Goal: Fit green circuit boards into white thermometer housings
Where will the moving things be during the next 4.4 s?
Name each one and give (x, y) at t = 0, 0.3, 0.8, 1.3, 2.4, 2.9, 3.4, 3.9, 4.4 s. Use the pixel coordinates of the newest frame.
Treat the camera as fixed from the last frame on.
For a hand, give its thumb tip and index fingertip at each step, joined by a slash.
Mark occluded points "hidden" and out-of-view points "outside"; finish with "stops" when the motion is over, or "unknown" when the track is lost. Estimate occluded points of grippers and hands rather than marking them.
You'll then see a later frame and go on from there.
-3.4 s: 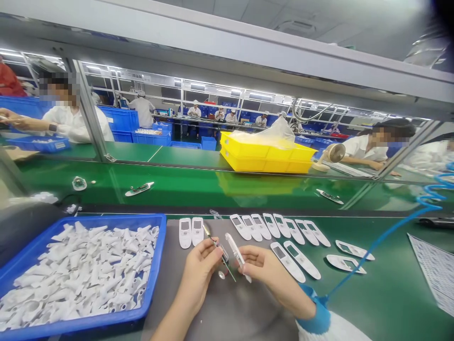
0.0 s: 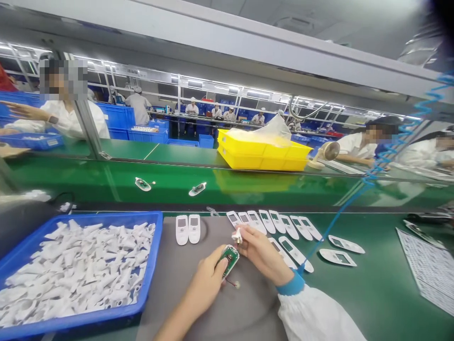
white plastic probe tip: (237, 235) (239, 235) (238, 234) (239, 238) (234, 237) (234, 239) (232, 239) (234, 243) (239, 251)
left hand: (230, 258)/(237, 251) (229, 257)/(234, 250) (227, 257)/(233, 250) (226, 257)/(233, 252) (224, 254)/(229, 246) (226, 255)/(232, 248) (225, 255)/(230, 247) (228, 258)/(233, 247) (229, 268)/(238, 248)
right hand: (242, 229)/(237, 228) (243, 230)/(239, 233) (241, 231)/(237, 235) (242, 236)/(240, 240) (237, 235)/(233, 238) (236, 238)/(234, 241) (235, 238)/(235, 245) (231, 249)/(231, 246) (237, 260)/(235, 254)

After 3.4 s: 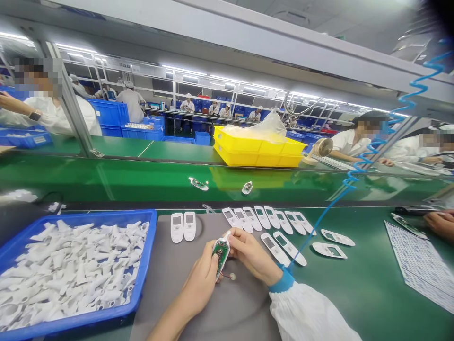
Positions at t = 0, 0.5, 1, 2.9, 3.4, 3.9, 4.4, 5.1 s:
white thermometer housing: (221, 256) (222, 256) (226, 260) (205, 253) (207, 256) (207, 252) (216, 247) (216, 245)
white plastic probe tip: (226, 236) (228, 240) (233, 248) (199, 231) (203, 236) (203, 226) (214, 220) (215, 219)
small clear tape strip: hidden hidden hidden hidden hidden (71, 296) (223, 228) (223, 228)
left hand: (219, 252)/(225, 244) (223, 255)/(228, 244) (223, 265)/(233, 245) (201, 249)/(208, 247) (202, 241)/(208, 247) (203, 242)/(213, 245) (212, 241)/(218, 239) (215, 239)/(220, 239)
right hand: (229, 235)/(230, 242) (225, 246)/(226, 243) (231, 256)/(229, 251) unknown

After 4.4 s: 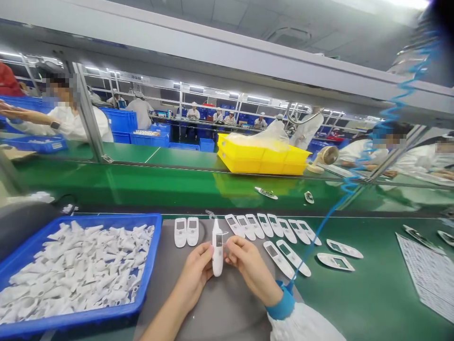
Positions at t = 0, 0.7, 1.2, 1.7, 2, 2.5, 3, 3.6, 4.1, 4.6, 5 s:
white thermometer housing: (218, 251) (218, 250) (219, 251) (219, 251) (220, 250) (220, 250) (225, 260) (212, 252) (209, 257) (209, 255) (207, 251)
white plastic probe tip: (216, 224) (217, 224) (218, 224) (220, 224) (220, 224) (220, 224) (224, 230) (199, 228) (199, 230) (201, 228) (188, 236)
left hand: (214, 245)/(220, 244) (217, 244)/(222, 244) (218, 245)/(223, 243) (218, 246)/(223, 243) (219, 246)/(222, 243) (221, 247)/(222, 243) (218, 247)/(229, 250) (210, 239)/(212, 239) (209, 241)/(208, 234) (212, 243)/(213, 235) (207, 240)/(206, 235)
right hand: (228, 240)/(228, 248) (227, 240)/(228, 249) (226, 240)/(229, 250) (226, 240)/(229, 250) (225, 241)/(228, 250) (226, 240)/(227, 247) (231, 236)/(231, 251) (222, 252)/(214, 252) (212, 269)/(206, 263) (206, 268)/(206, 276) (212, 258)/(210, 262)

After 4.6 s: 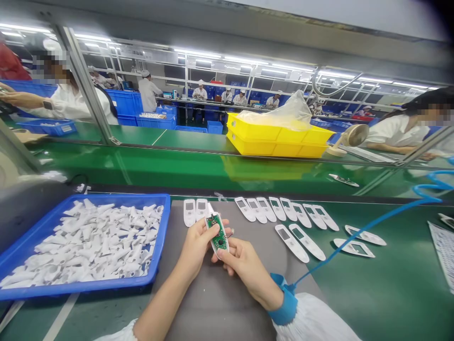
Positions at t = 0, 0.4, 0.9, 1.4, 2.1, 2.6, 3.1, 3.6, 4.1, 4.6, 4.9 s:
green circuit board with wires: (217, 234) (215, 231) (221, 231) (223, 231) (217, 228) (216, 240) (215, 242) (213, 250) (216, 252) (218, 253) (213, 251)
white thermometer housing: (218, 236) (216, 232) (222, 231) (225, 231) (218, 229) (217, 241) (215, 243) (214, 251) (216, 254) (218, 254) (214, 253)
white plastic probe tip: (210, 209) (197, 216) (199, 226) (201, 226) (196, 222) (198, 219) (200, 218) (204, 221) (210, 224) (212, 225) (206, 224)
left hand: (222, 224)/(222, 217) (216, 221)/(215, 216) (222, 226)/(216, 217) (224, 227)/(219, 219) (217, 221)/(216, 215) (210, 216)/(212, 216) (212, 219)/(215, 220) (217, 223)/(218, 224) (224, 229)/(225, 228) (225, 231)/(225, 229) (219, 225)/(219, 225)
right hand: (215, 248)/(215, 255) (222, 239)/(219, 243) (225, 237)/(222, 229) (225, 235)/(223, 227) (233, 228)/(221, 223) (223, 246)/(212, 244) (216, 249)/(213, 254) (219, 262)/(209, 254) (216, 250)/(210, 248) (215, 250)/(212, 251) (219, 256)/(210, 252)

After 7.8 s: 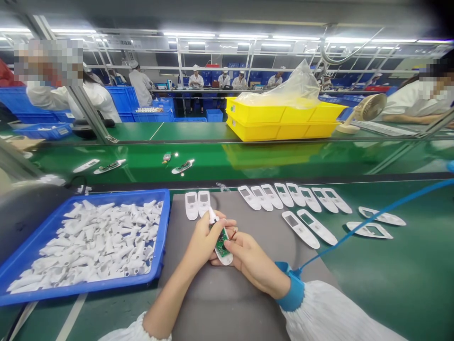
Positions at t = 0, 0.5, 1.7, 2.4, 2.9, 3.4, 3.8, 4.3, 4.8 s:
green circuit board with wires: (222, 243) (222, 242) (204, 162) (335, 145) stops
white thermometer housing: (223, 245) (224, 245) (205, 163) (336, 146) stops
white plastic probe tip: (212, 216) (210, 215) (185, 152) (202, 152) stops
green circuit board with wires: (167, 158) (167, 158) (167, 158) (167, 158) (190, 157) (168, 174) hidden hidden (212, 237)
left hand: (226, 219)/(225, 218) (221, 213)/(222, 216) (219, 228)/(226, 227) (217, 229)/(223, 230) (218, 230)/(226, 232) (217, 219)/(222, 223) (204, 210)/(230, 219) (230, 224)/(236, 222) (221, 215)/(217, 219)
right hand: (221, 239)/(216, 239) (225, 236)/(216, 238) (232, 160)/(233, 160) (198, 166)/(199, 162) (208, 169)/(209, 165) (217, 161)/(218, 161) (229, 195)/(230, 196) (236, 209)/(236, 206) (232, 227)/(224, 228)

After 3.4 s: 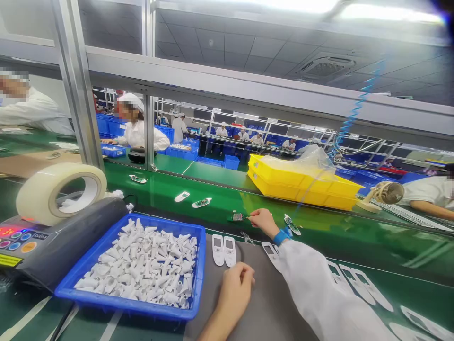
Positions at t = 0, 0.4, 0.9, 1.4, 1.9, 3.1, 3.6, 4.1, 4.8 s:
green circuit board with wires: (237, 217) (307, 301) (309, 288) (298, 273) (301, 282) (290, 276) (273, 275) (265, 274) (299, 283)
white thermometer housing: (182, 196) (182, 196) (182, 196) (182, 196) (182, 196) (182, 196) (182, 196) (252, 210) (290, 274)
left hand: (252, 269)/(255, 275) (244, 254)/(267, 272) (271, 276)/(274, 277) (261, 264)/(254, 268) (264, 266)/(259, 276) (251, 255)/(253, 262) (250, 254)/(251, 265) (247, 253)/(251, 259) (263, 266)/(264, 265)
right hand: (249, 209)/(249, 209) (276, 247)/(274, 248) (274, 262)/(272, 260) (270, 280)/(264, 280) (266, 278)/(270, 286) (250, 236)/(250, 237) (240, 218)/(241, 215) (240, 212)/(241, 208) (273, 283)/(267, 273)

